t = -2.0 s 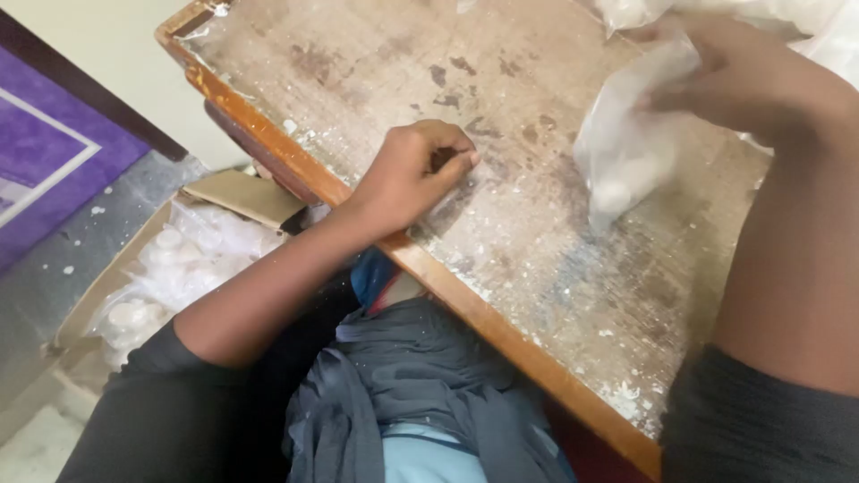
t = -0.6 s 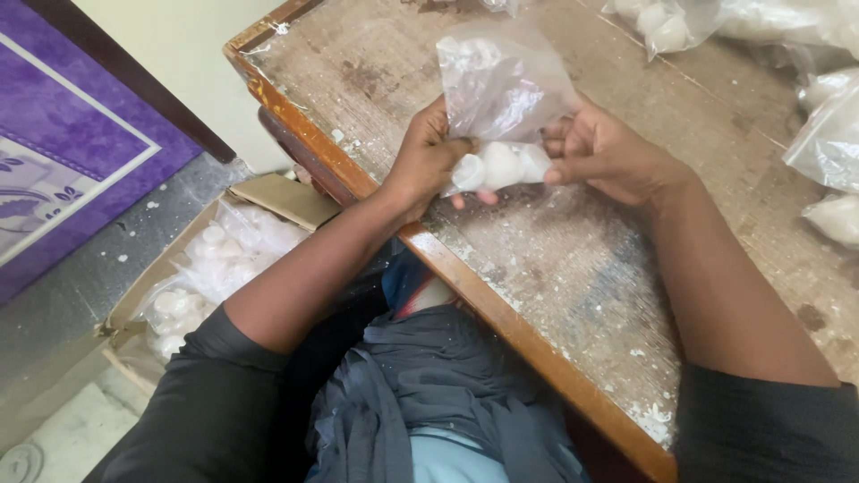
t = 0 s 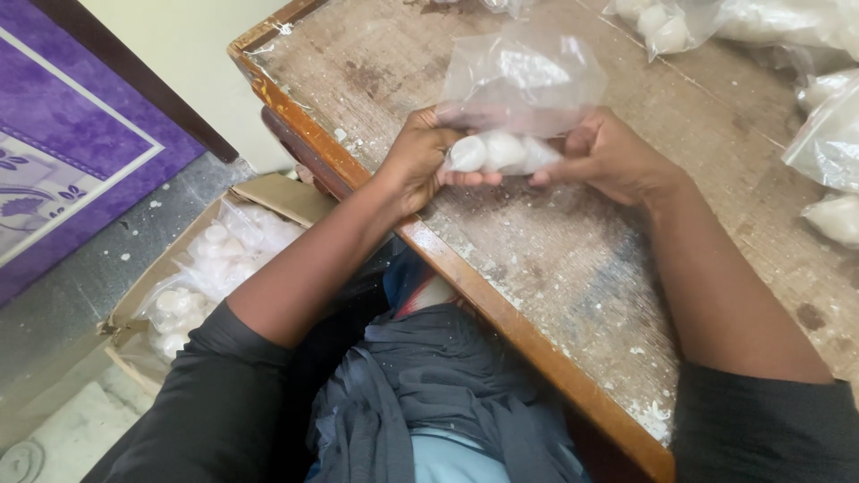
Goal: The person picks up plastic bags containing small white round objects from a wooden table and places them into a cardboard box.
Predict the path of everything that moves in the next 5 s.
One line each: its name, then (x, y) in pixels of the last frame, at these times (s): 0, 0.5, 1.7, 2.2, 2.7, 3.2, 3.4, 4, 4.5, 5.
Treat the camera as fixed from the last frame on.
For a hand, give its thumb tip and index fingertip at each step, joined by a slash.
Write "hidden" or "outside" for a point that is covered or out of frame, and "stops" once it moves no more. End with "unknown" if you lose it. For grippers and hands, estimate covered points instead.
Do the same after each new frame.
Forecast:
clear bag of white round pieces: (510, 127) (509, 121) (479, 128) (303, 125) (209, 256) (195, 322) (184, 312) hidden hidden hidden
clear bag of white round pieces: hidden hidden hidden hidden hidden hidden hidden hidden (821, 121) (740, 136)
left hand: (467, 132)/(491, 116) (453, 90)/(482, 104) (432, 123)/(458, 120) (230, 136)/(263, 118) (215, 261)/(206, 266) (226, 307)/(193, 309) (220, 296)/(199, 276) (469, 233)/(479, 208) (622, 205)/(637, 186) (617, 187)/(625, 175)
right hand: (540, 185)/(521, 140) (540, 125)/(526, 119) (496, 144)/(498, 107) (325, 158)/(327, 147) (272, 252)/(255, 224) (271, 249)/(263, 228) (261, 239)/(247, 210) (544, 173)/(547, 122) outside (744, 73)/(778, 46)

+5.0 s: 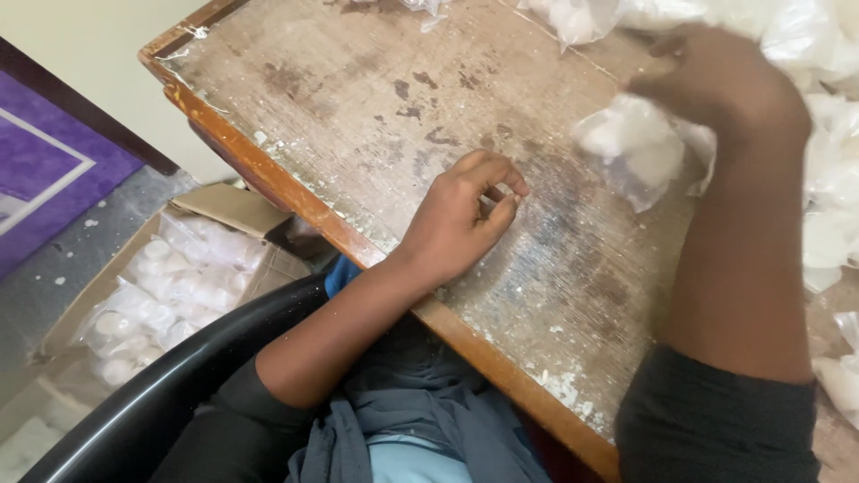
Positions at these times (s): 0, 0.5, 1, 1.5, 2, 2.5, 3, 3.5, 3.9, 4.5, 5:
clear bag of white round pieces: (634, 145) (473, 213) (444, 188) (431, 144) (434, 154) (412, 159) (410, 133) (418, 146) (417, 152) (408, 155) (408, 155)
left hand: (513, 204)/(519, 191) (426, 106)/(403, 102) (403, 150)/(391, 142) (393, 93)/(385, 89) (427, 153)/(427, 128) (397, 130)/(403, 129) (351, 89)/(392, 102) (426, 153)/(415, 110) (425, 157)/(422, 129) (418, 149)/(409, 121) (423, 156)/(411, 108)
right hand: (629, 87)/(659, 60) (529, 101)/(503, 88) (465, 146)/(478, 152) (466, 121)/(453, 112) (454, 152)/(445, 124) (444, 198)/(413, 137) (449, 135)/(437, 105) (455, 153)/(447, 131) (459, 144)/(450, 125) (452, 145)/(438, 133) (447, 149)/(438, 120)

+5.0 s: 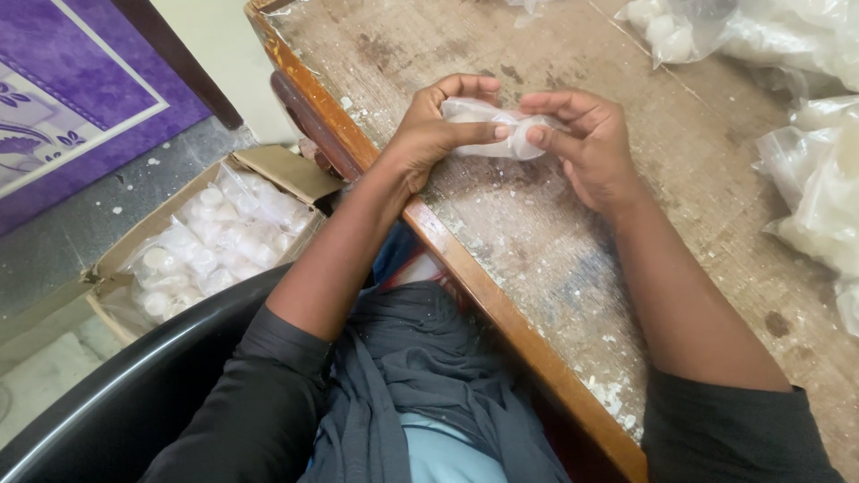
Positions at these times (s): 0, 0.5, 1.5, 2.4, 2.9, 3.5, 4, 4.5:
clear bag of white round pieces: (497, 131) (491, 99) (200, 127) (211, 201) hidden hidden hidden hidden
clear bag of white round pieces: (668, 31) (668, 31) hidden hidden hidden (552, 56) (441, 72) (467, 88)
left hand: (502, 138)/(499, 89) (470, 87)/(484, 86) (192, 142)/(196, 142) (202, 175)/(193, 208) (371, 68)/(351, 21) (459, 101)/(455, 66) (441, 98)/(448, 83) (435, 80)/(447, 74)
right hand: (529, 134)/(525, 104) (560, 97)/(550, 55) (299, 120)/(296, 111) (266, 146)/(241, 119) (545, 13)/outside (614, 2)/(596, 0) (514, 28)/(478, 33) (487, 95)/(468, 77)

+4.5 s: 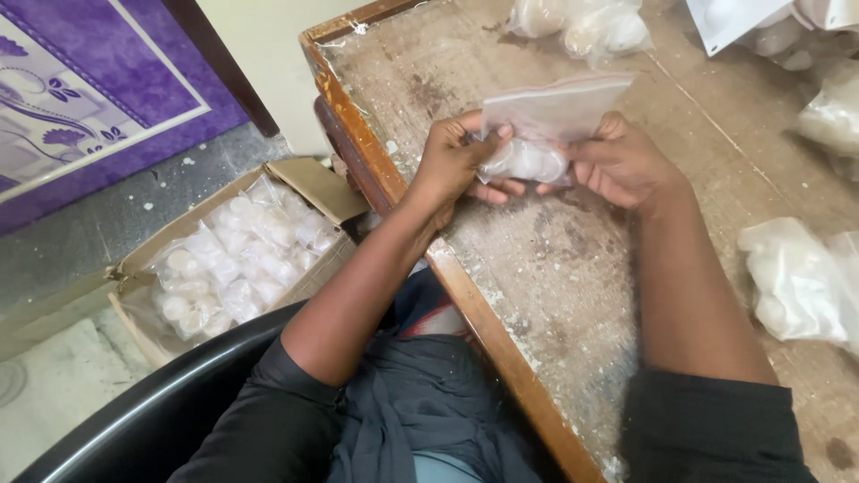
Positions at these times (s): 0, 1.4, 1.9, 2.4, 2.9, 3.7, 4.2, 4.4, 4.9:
clear bag of white round pieces: (540, 141) (522, 122) (490, 110) (360, 74) (260, 182) (287, 209) stops
clear bag of white round pieces: (795, 282) (795, 282) (795, 282) hidden hidden hidden hidden hidden (774, 282)
left hand: (507, 129)/(518, 123) (520, 136)/(498, 99) (498, 106)/(474, 86) (369, 80)/(365, 68) (270, 186)/(239, 197) (334, 206)/(288, 193) (319, 152)/(285, 147) (334, 111)/(316, 93) (557, 215)/(568, 180)
right hand: (559, 150)/(540, 127) (562, 129)/(544, 102) (530, 133)/(526, 105) (430, 154)/(423, 127) (403, 188)/(377, 187) (334, 253)/(302, 225) (327, 245)/(306, 234) (385, 261)/(357, 230) (717, 220)/(752, 161)

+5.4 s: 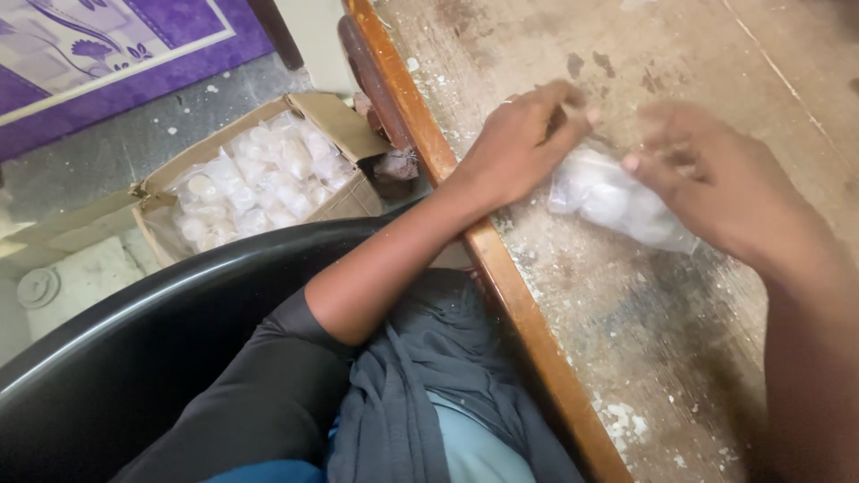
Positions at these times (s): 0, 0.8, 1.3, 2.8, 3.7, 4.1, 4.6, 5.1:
clear bag of white round pieces: (617, 201) (379, 121) (206, 162) (259, 215) (242, 207) hidden hidden hidden
left hand: (597, 122)/(587, 112) (361, 138)/(359, 112) (217, 156)/(220, 123) (300, 246)/(289, 207) (284, 236)/(282, 206) (356, 82)/(348, 56) (538, 132)/(554, 118) (546, 121)/(556, 104)
right hand: (626, 164)/(648, 121) (400, 127)/(408, 110) (251, 174)/(265, 165) (281, 242)/(281, 235) (273, 182)/(271, 176) (396, 84)/(395, 55) unknown

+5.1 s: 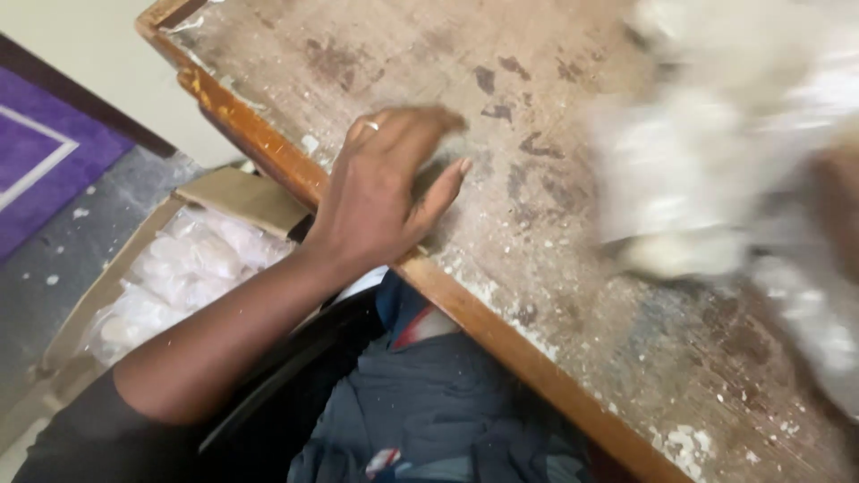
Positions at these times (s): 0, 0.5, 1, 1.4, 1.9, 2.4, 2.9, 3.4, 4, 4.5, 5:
clear bag of white round pieces: hidden (401, 195) (371, 219) (278, 266) (88, 316) (33, 338) (56, 368) (55, 369) (73, 325) (183, 366) (162, 359)
heap of filled plastic bags: (732, 174) (544, 124) (491, 95) (491, 95) (491, 95) (491, 95) hidden hidden hidden hidden hidden
left hand: (451, 161)/(453, 141) (351, 109)/(351, 85) (328, 225)/(361, 195) (224, 211)/(221, 192) (23, 368)/(94, 318) outside outside/(18, 351) (7, 355)/(61, 326) (43, 334)/(69, 301) (180, 370)/(172, 357) (194, 391)/(187, 369)
right hand: (792, 209)/(786, 212) (588, 90)/(602, 21) (404, 258)/(384, 188) (292, 277)/(279, 251) (101, 305)/(92, 293) (70, 351)/(62, 335) (80, 338)/(76, 310) (72, 412)/(32, 355) (87, 331)/(94, 321) (131, 357)/(120, 356) (125, 369)/(75, 340)

